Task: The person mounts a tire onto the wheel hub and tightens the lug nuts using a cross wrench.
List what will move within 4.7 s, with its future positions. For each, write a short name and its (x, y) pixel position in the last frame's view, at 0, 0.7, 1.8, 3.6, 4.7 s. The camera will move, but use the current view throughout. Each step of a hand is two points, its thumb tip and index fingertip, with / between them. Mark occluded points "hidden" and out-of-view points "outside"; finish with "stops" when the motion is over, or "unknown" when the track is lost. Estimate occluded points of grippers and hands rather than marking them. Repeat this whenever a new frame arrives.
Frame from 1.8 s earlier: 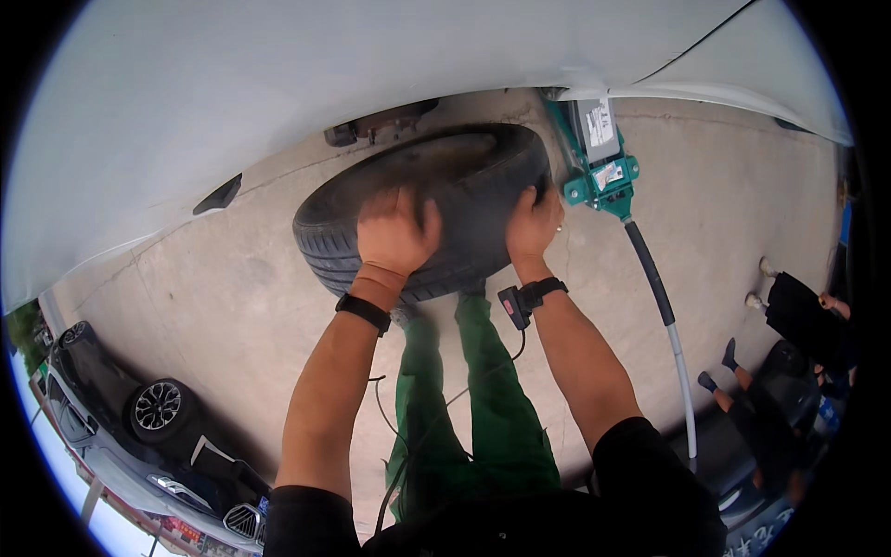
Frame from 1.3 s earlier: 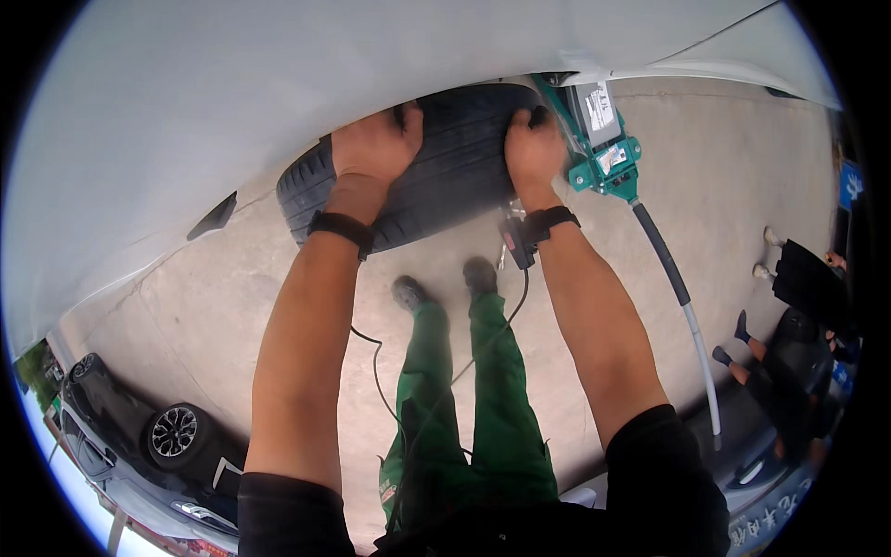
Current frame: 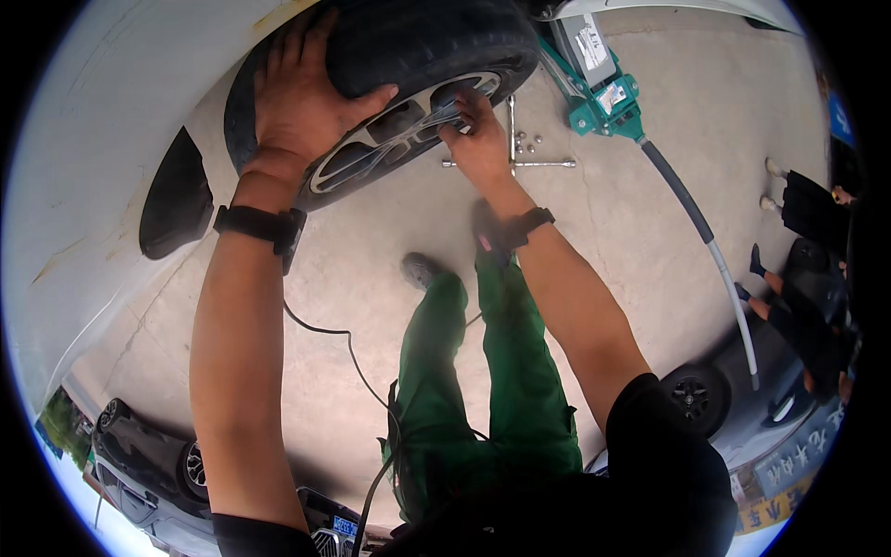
black tire on alloy wheel: (383, 97) (362, 89) (361, 81) (353, 137) (345, 139)
left hand: (387, 86)/(339, 9) (254, 223)/(263, 203) (338, 175)/(346, 154) (362, 160)/(377, 137) (364, 151)/(378, 131)
right hand: (443, 125)/(454, 107) (382, 80)/(393, 78) (377, 67)/(382, 70) (291, 144)/(318, 126) (295, 173)/(317, 153)

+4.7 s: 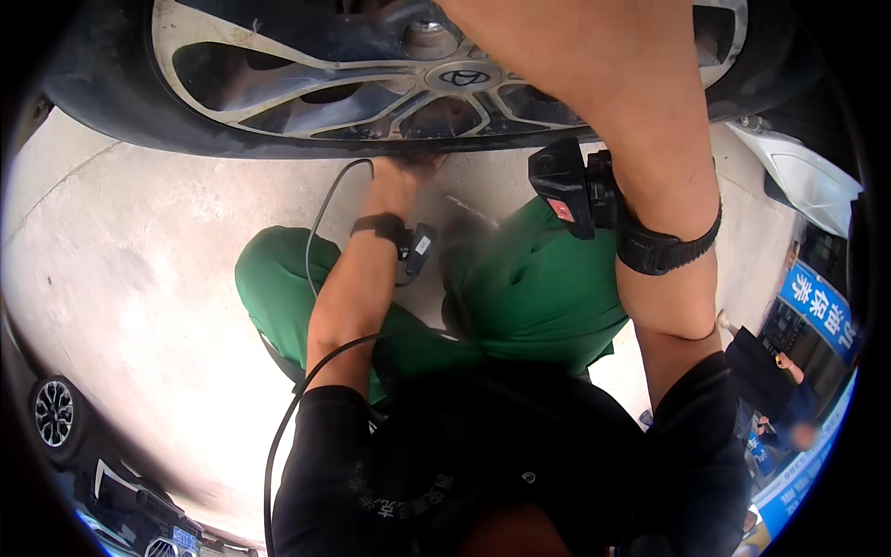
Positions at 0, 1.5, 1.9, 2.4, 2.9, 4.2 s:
black tire on alloy wheel: (432, 56) (482, 42) stops
handful of metal lug nuts: hidden (563, 229) (563, 229) (555, 233) (579, 223) (465, 170)
left hand: (389, 120)/(425, 105) (501, 173)/(502, 181) (459, 174)/(462, 176) (495, 192)/(497, 197) (493, 183)/(496, 191) (461, 145)/(473, 153)
right hand: outside (657, 227)/(653, 226) (544, 245)/(560, 216) (547, 242)/(556, 218) (563, 224)/(572, 219) (552, 101)/(564, 96)

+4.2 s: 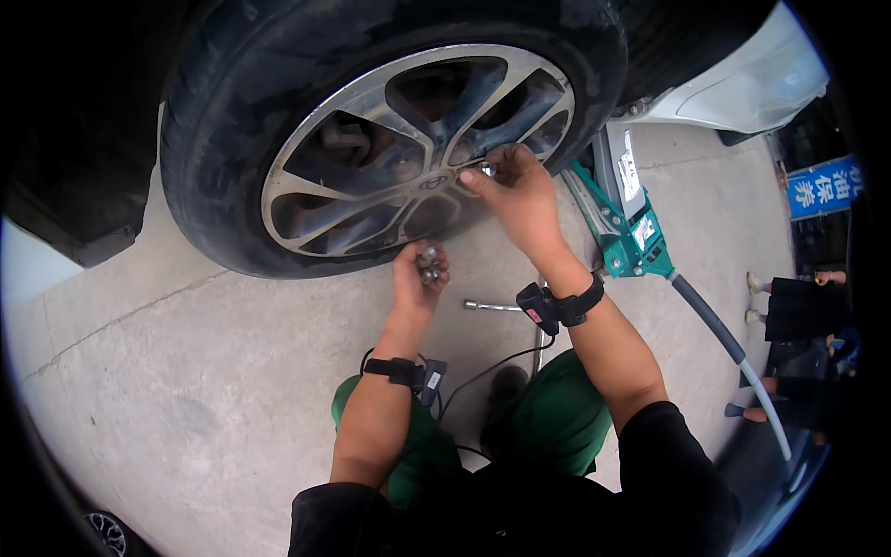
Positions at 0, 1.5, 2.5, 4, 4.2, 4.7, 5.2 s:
silver lug nut: (486, 170) (459, 155) (466, 151) (464, 143) (466, 141) hidden hidden
right hand: (471, 173)/(483, 163) (466, 153)/(454, 181) (471, 142)/(458, 161) (469, 133)/(451, 144) (472, 136)/(454, 145) (473, 133)/(454, 141) (476, 121)/(464, 120)

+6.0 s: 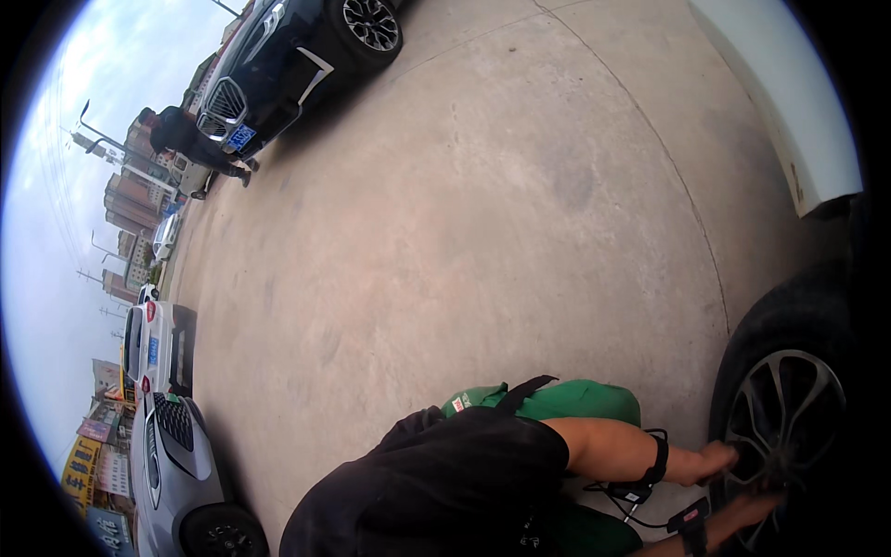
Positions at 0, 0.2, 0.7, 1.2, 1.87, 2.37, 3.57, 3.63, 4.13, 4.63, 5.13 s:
right hand: (771, 475)/(785, 480) (771, 474)/(785, 478) (771, 472)/(786, 478) (781, 484)/(779, 483) (786, 485)/(782, 476) (781, 491)/(778, 483) stops

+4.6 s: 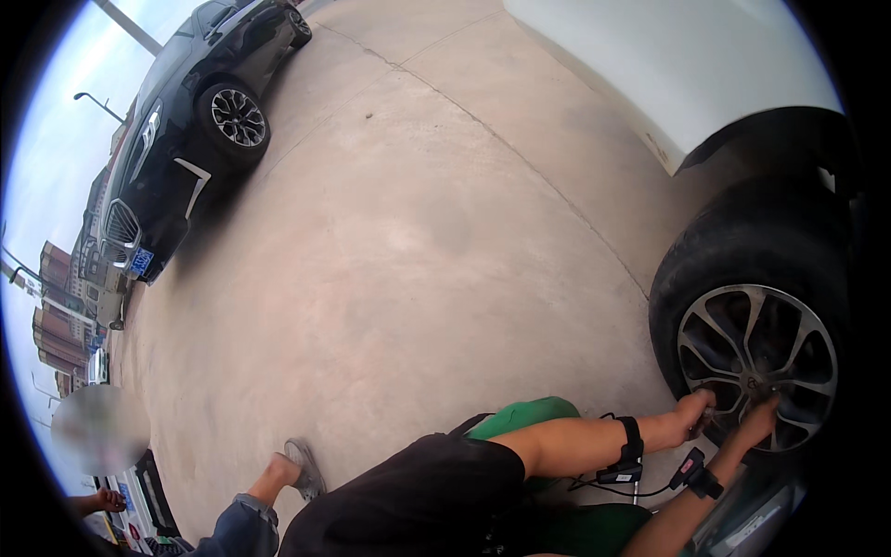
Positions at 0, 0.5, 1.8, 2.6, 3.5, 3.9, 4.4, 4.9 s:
handful of metal lug nuts: (706, 412) (693, 423) (688, 396) (688, 406) (649, 389) (652, 383) (656, 375) (655, 368)
silver lug nut: hidden hidden hidden (711, 389) (747, 405) (748, 403) (744, 392) (742, 382)
left hand: (711, 397)/(708, 407) (706, 401)/(705, 410) (702, 381)/(703, 391) (714, 380)/(714, 386) (664, 372)/(664, 374) (664, 367)/(664, 371) (668, 363)/(665, 369) (670, 360)/(668, 363)
right hand: (773, 387)/(766, 390) (776, 390)/(758, 388) (770, 378)/(744, 385) (710, 398)/(717, 389) (748, 410)/(746, 408) (749, 408)/(746, 406) (751, 395)/(746, 400) (747, 385)/(741, 390)

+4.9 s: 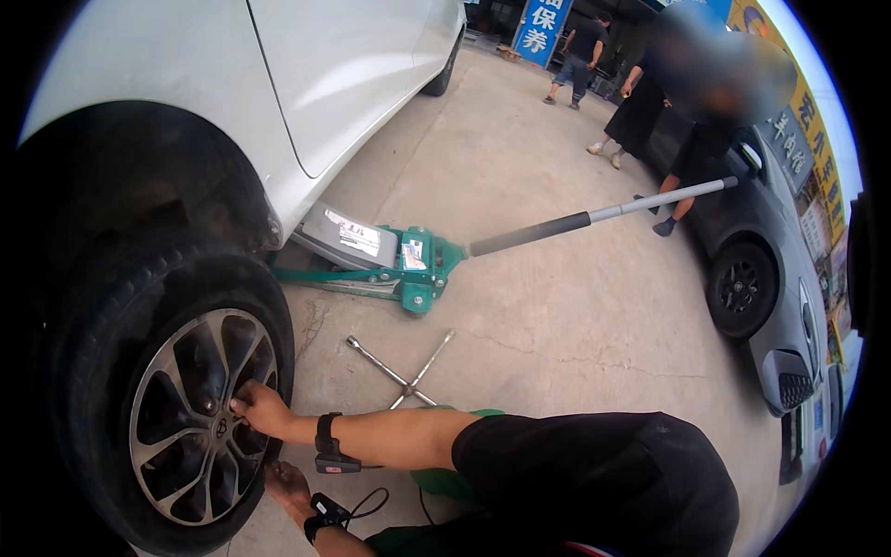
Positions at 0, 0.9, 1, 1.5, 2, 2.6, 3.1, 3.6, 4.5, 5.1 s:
handful of metal lug nuts: (283, 473) (282, 474) (284, 468) (281, 442) stops
silver lug nut: (234, 408) (228, 411) (230, 401) (244, 376) (247, 366) (247, 366) (246, 369) (243, 378) (245, 369) (245, 370)
left hand: (267, 462)/(270, 463) (267, 460)/(270, 461) (270, 456)/(273, 458) (270, 443)/(273, 444) stops
right hand: (233, 401)/(241, 401) (228, 400)/(238, 399) (233, 395)/(242, 396) (238, 376)/(243, 380) (242, 371)/(254, 369) (241, 373)/(247, 361) (243, 370)/(250, 357) (239, 381)/(244, 364) (239, 375)/(246, 358) (239, 376)/(245, 357)

